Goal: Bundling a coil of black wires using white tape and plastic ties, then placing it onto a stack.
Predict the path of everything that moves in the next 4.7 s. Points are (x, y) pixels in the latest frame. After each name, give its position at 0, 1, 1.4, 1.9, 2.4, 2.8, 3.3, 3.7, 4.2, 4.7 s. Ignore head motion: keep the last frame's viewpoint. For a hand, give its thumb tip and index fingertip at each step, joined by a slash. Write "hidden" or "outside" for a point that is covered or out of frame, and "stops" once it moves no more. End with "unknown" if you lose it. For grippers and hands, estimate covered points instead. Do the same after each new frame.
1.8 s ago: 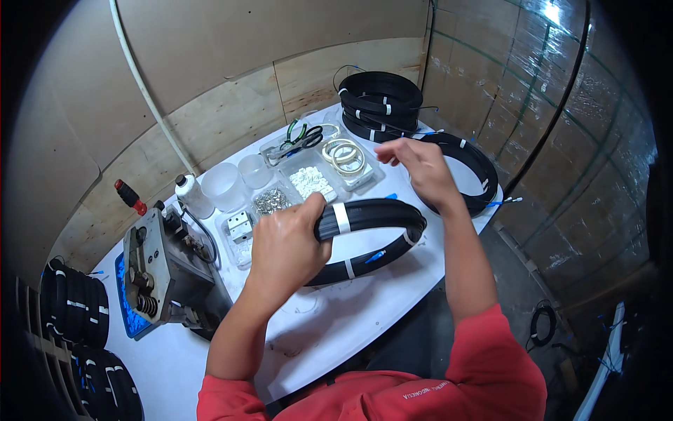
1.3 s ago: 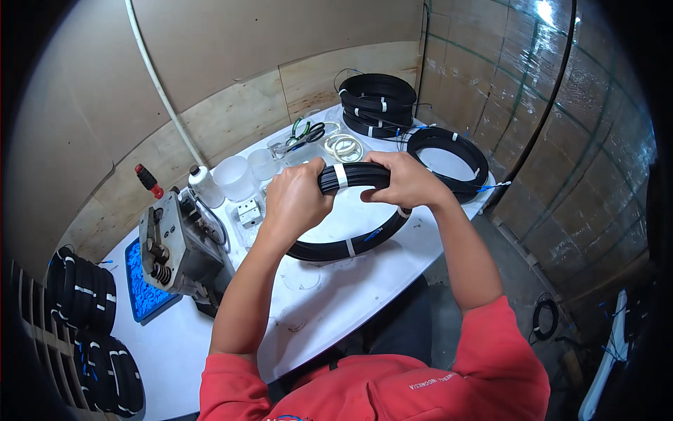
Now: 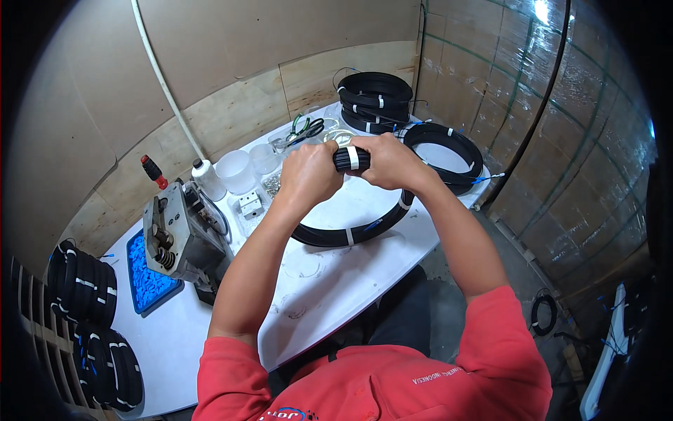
black cable coil with white tape bands: (348, 197) (347, 193) (346, 193) (352, 193) (348, 193) (347, 193) (348, 192) (351, 189) (333, 192) (335, 189)
left hand: (335, 167)/(331, 159) (320, 171)/(308, 168) (316, 170)/(305, 168) (326, 163)/(316, 158) (322, 170)/(309, 169) (325, 175)/(312, 171) (309, 177)/(298, 183) (312, 197)/(303, 201) (294, 178)/(283, 182) (305, 169)/(295, 166)
right hand: (362, 171)/(356, 156) (359, 166)/(359, 154) (360, 164)/(359, 152) (363, 172)/(364, 164) (361, 164)/(365, 152) (367, 161)/(366, 146) (370, 161)/(370, 147) (374, 158)/(374, 146) (369, 171)/(372, 143) (356, 167)/(353, 151)

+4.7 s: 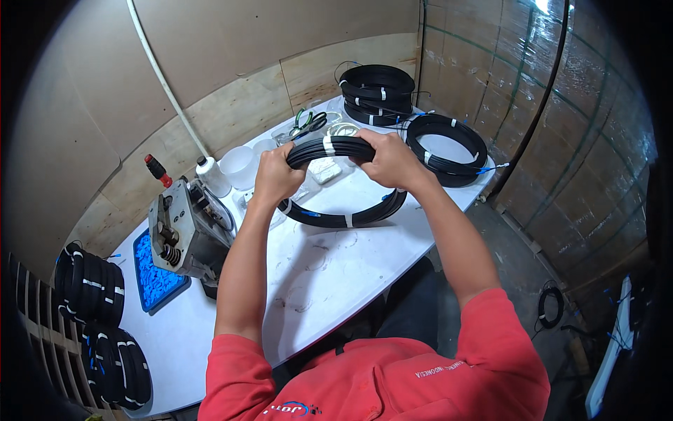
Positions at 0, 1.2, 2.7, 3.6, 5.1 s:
black cable coil with white tape bands: (341, 182) (340, 185) (353, 178) stops
left hand: (311, 163)/(301, 159) (300, 168)/(290, 175) (314, 203)/(307, 197) (305, 196)/(298, 188) (309, 173)/(304, 161)
right hand: (361, 159)/(358, 144) (377, 160)/(384, 144) (399, 167)/(403, 178) (396, 176)/(403, 181) (394, 163)/(399, 143)

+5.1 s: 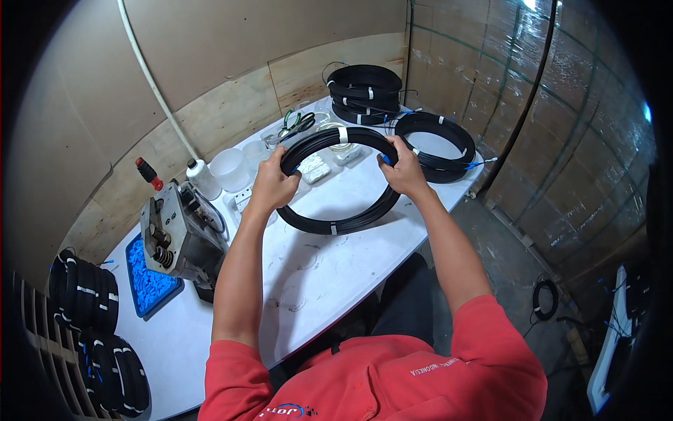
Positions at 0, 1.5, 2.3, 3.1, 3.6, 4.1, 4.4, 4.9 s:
black cable coil with white tape bands: (339, 180) (332, 182) (325, 181) (322, 183) (324, 184) (325, 186) (326, 183) (322, 157)
left hand: (293, 173)/(288, 162) (296, 177)/(284, 166) (280, 190)/(282, 195) (276, 194)/(278, 200) (280, 201)/(281, 208) (283, 201)/(282, 208) (283, 198)/(283, 202) (283, 187)/(275, 186)
right hand: (378, 160)/(381, 140) (364, 161)/(375, 143) (363, 183)/(372, 181) unknown

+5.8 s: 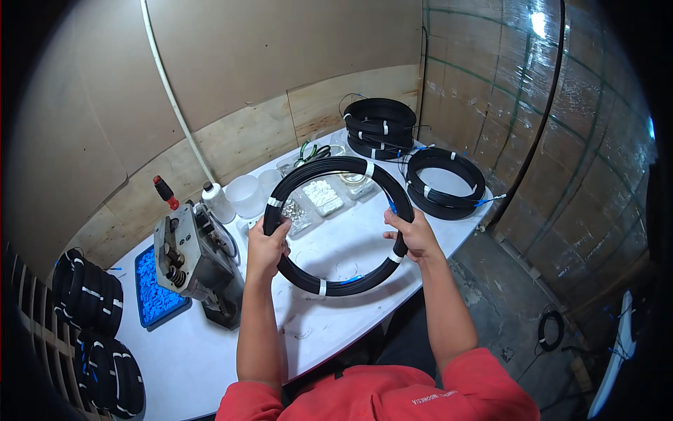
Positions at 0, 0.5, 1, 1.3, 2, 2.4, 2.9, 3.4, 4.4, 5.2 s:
black cable coil with white tape bands: (338, 225) (343, 221) (344, 221) (344, 213) (338, 203) (340, 210) (334, 213) (340, 184) (334, 201) (333, 208)
left hand: (289, 223)/(286, 223) (294, 221)/(289, 225) (299, 214)/(292, 225) (264, 205)/(277, 199) (284, 211)/(284, 219) (285, 213)/(284, 223) (279, 212)/(278, 223) (313, 233)/(305, 225) (287, 216)/(287, 222) (286, 215)/(279, 225)
right hand: (384, 211)/(386, 212) (398, 208)/(397, 218) (390, 206)/(389, 205) (397, 204)/(396, 203) (403, 189)/(401, 176) (394, 190)/(393, 187) (383, 202)/(389, 192) (390, 213)/(395, 200) (401, 187)/(394, 205) (391, 205)/(392, 223)

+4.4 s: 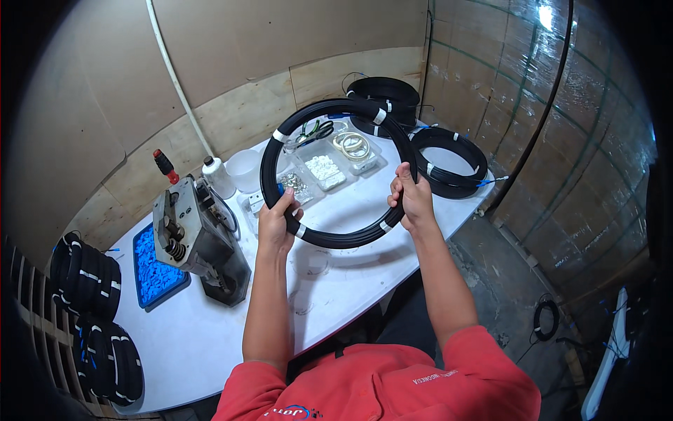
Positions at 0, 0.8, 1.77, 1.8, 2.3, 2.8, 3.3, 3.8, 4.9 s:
black cable coil with white tape bands: (339, 173) (337, 180) (332, 172) (331, 173) (332, 178) (341, 141) (333, 184) stops
left hand: (291, 188)/(291, 194) (289, 186)/(282, 197) (273, 179)/(275, 187) (271, 180)/(274, 187) (277, 183)/(272, 185) (298, 198)/(294, 190) (278, 186)/(273, 190) (284, 191)/(280, 189) (272, 185)/(280, 201)
right hand: (407, 160)/(399, 178) (397, 178)/(397, 197) (389, 162)/(398, 143) (387, 164)/(396, 146) (389, 171)/(391, 177) (398, 177)/(387, 193) (388, 167)/(390, 172) (396, 174)/(396, 167) (395, 170)/(398, 188)

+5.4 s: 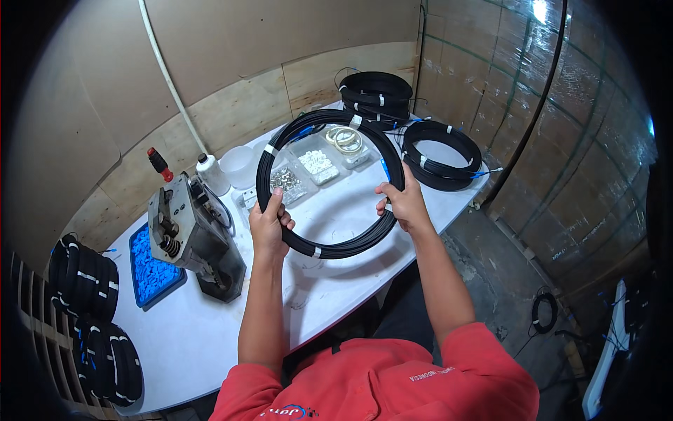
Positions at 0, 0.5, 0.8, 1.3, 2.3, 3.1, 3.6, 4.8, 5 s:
black cable coil with white tape bands: (330, 183) (332, 184) (328, 186) (324, 176) (327, 177) (343, 202) (328, 196) (340, 195) (332, 189)
left hand: (277, 188)/(276, 203) (278, 189)/(276, 207) (275, 191)/(273, 207) (268, 188)/(267, 200) (274, 186)/(274, 200) (295, 196)/(286, 186) (277, 193)/(275, 201) (285, 182)/(279, 192) (274, 183)/(273, 192)
right hand: (383, 185)/(390, 162) (387, 166)/(387, 167) (396, 164)/(382, 167) (411, 180)/(373, 207) (383, 175)/(382, 180) (385, 164)/(388, 162) (381, 189)/(384, 185) (396, 157)/(385, 160) (396, 175)/(387, 182)

